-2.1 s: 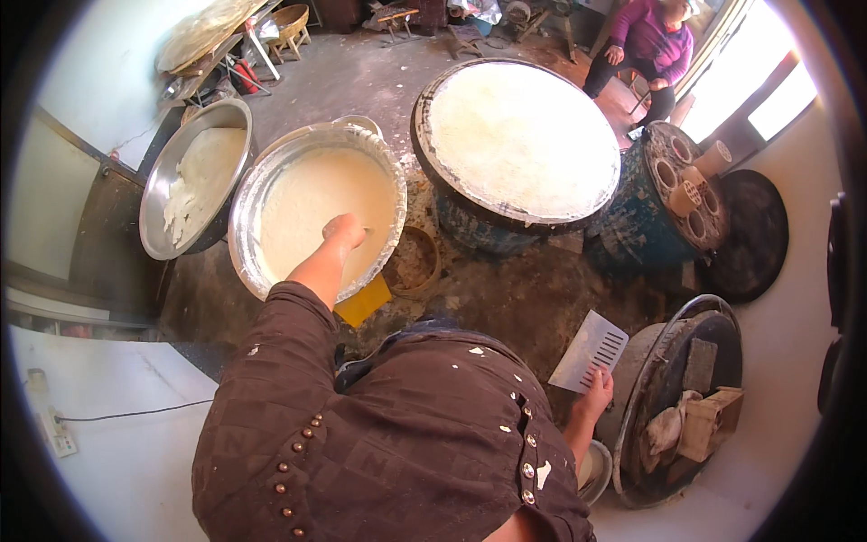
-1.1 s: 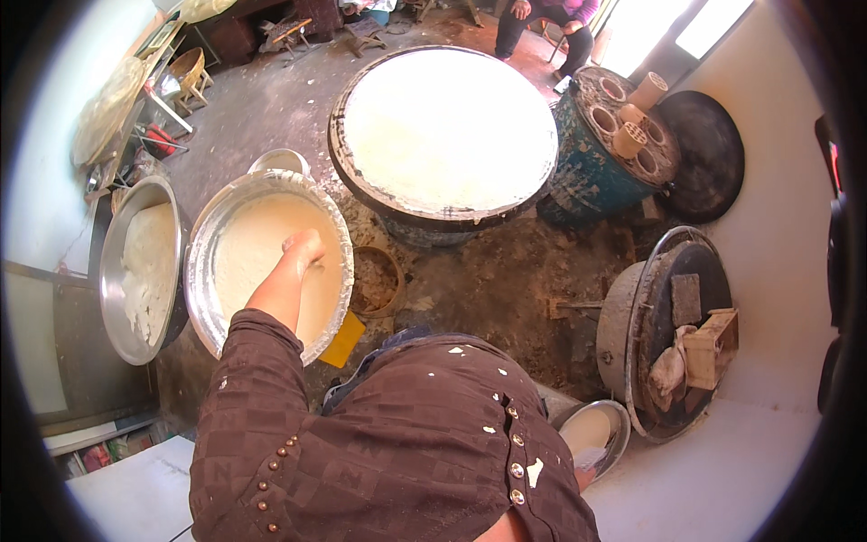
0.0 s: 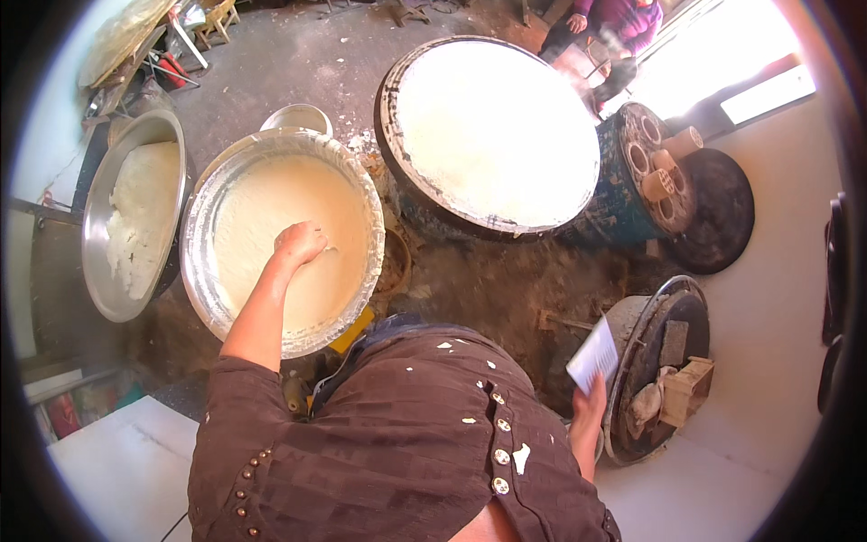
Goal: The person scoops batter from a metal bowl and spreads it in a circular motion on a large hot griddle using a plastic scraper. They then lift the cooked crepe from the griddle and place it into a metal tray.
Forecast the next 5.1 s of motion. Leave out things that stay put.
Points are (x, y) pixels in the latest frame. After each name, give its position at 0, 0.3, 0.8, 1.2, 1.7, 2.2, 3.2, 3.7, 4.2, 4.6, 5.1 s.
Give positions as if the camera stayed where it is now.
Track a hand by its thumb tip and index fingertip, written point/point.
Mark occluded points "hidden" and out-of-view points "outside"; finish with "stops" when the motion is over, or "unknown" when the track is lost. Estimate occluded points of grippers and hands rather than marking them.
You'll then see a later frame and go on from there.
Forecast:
white slotted plastic scraper: (592, 356) (581, 230) (533, 164) (481, 159) (512, 155) (531, 149) (578, 342) (566, 458) hidden hidden hidden
metal ladle: (329, 249) (334, 245) (331, 245) (330, 242) (327, 243) (323, 244) (335, 251) (337, 279) (336, 291) (330, 307) (330, 307)
right hand: (597, 378)/(594, 370) (592, 249)/(588, 245) (542, 149)/(540, 147) (510, 182)/(499, 165) (522, 159)/(531, 168) (547, 155)/(559, 161) (584, 352)/(587, 347) (562, 465)/(565, 463) (558, 436)/(561, 436) (559, 364)/(561, 357) (558, 367)/(560, 360)

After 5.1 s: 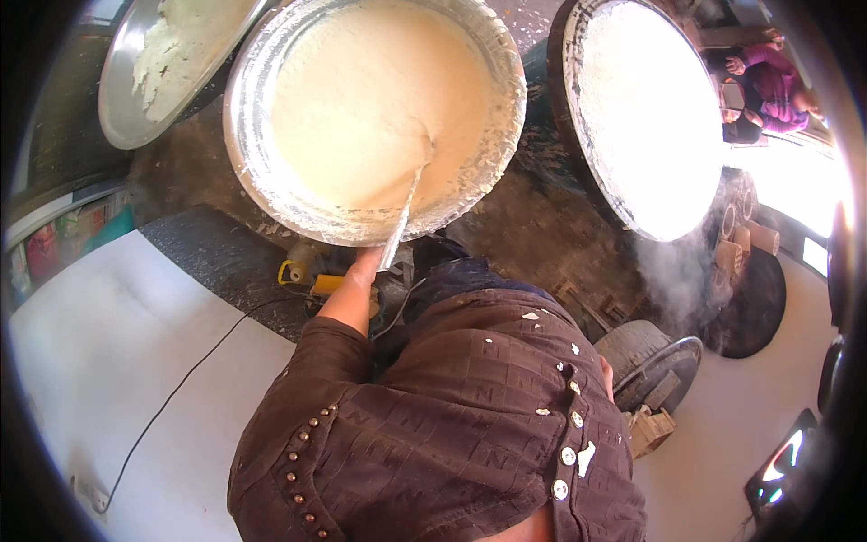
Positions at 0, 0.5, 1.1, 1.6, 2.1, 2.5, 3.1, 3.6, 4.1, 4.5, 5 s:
yellow plastic scraper: (425, 226) (428, 229) (601, 235) (628, 277) (628, 247) (563, 215) (633, 239) (681, 224) (713, 146) (717, 136) (715, 173)
left hand: (385, 238)/(379, 234) (395, 235)/(395, 240) (594, 243)/(594, 247) (440, 286)/(438, 285) (412, 253)/(412, 254) (376, 271)/(375, 271) (399, 247)/(399, 240) (420, 244)/(422, 250) (509, 264)/(513, 271) (501, 276)/(496, 276) (515, 238)/(511, 235)
right hand: (584, 361)/(586, 355) (576, 334)/(577, 323) (620, 273)/(628, 258) (634, 291)/(634, 285) (638, 264)/(640, 260) (579, 237)/(585, 231) (647, 250)/(643, 249) (690, 225)/(685, 228) (724, 142)/(721, 146) (729, 135)/(730, 137) (722, 171)/(720, 173)

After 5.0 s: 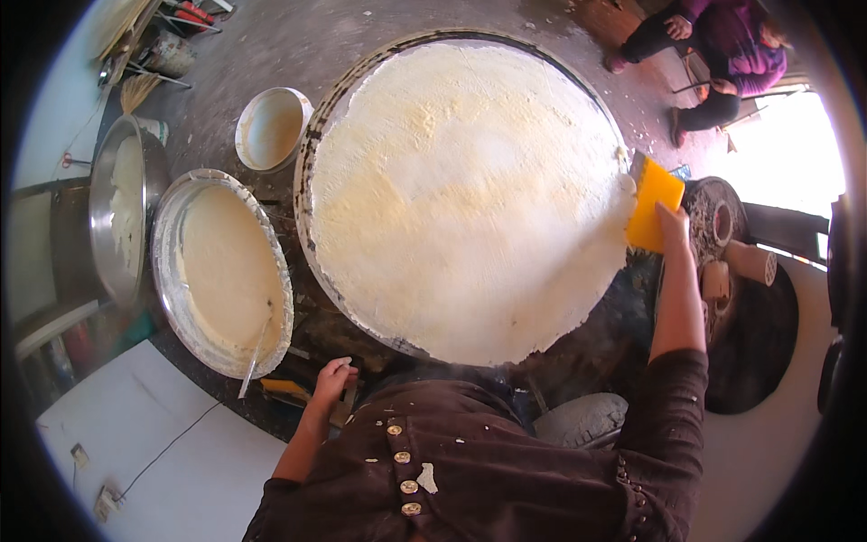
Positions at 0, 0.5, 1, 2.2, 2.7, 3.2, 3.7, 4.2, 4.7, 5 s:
yellow plastic scraper: (653, 205) (468, 28) (299, 229) (442, 339) (446, 357) (454, 367) (452, 374) (441, 411) (553, 485) (565, 487)
large round crepe: (469, 201) (469, 201) (469, 201) (469, 195) (473, 184) (484, 183) (477, 197) (479, 207) stops
left hand: (346, 366)/(350, 360) (349, 389)/(352, 380) (349, 383)/(352, 374) (420, 325)/(420, 299) (424, 301)/(425, 302) (422, 302)/(423, 307) (407, 331)/(407, 324) (350, 367)/(354, 355) (328, 353)/(330, 343) (375, 372)/(376, 360)
right hand: (657, 202)/(659, 204) (472, 21)/(467, 7) (294, 213)/(289, 212) (471, 333)/(484, 322) (449, 372)/(464, 353) (460, 385)/(473, 372) (460, 392)/(471, 378) (445, 427)/(458, 421) (537, 496)/(547, 495) (552, 498)/(557, 498)

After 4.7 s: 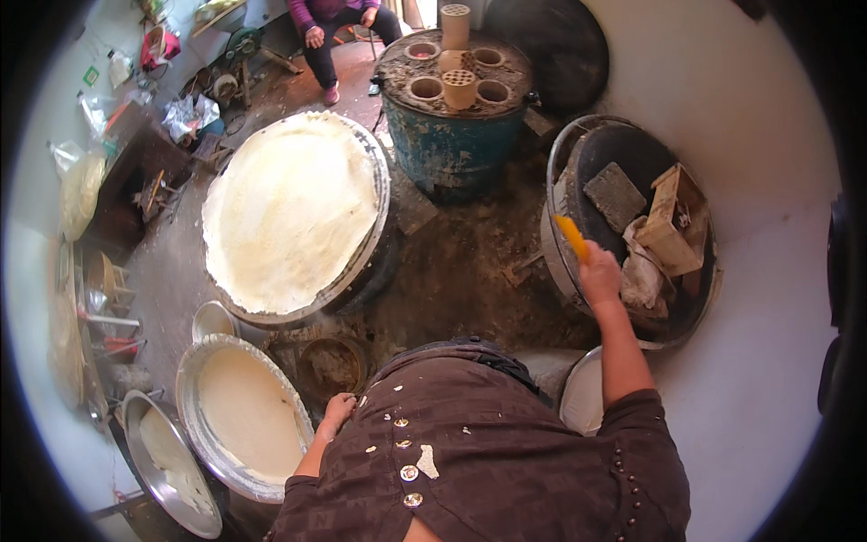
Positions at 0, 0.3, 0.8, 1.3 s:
yellow plastic scraper: (572, 237) (601, 232) (611, 194) (601, 212)
left hand: (353, 400)/(353, 396) (384, 369)/(382, 365) (396, 371)/(391, 367) (388, 337)/(387, 334)
right hand: (585, 261)/(586, 247) (614, 252)/(617, 246) (619, 220)/(621, 200) (586, 231)/(596, 213)

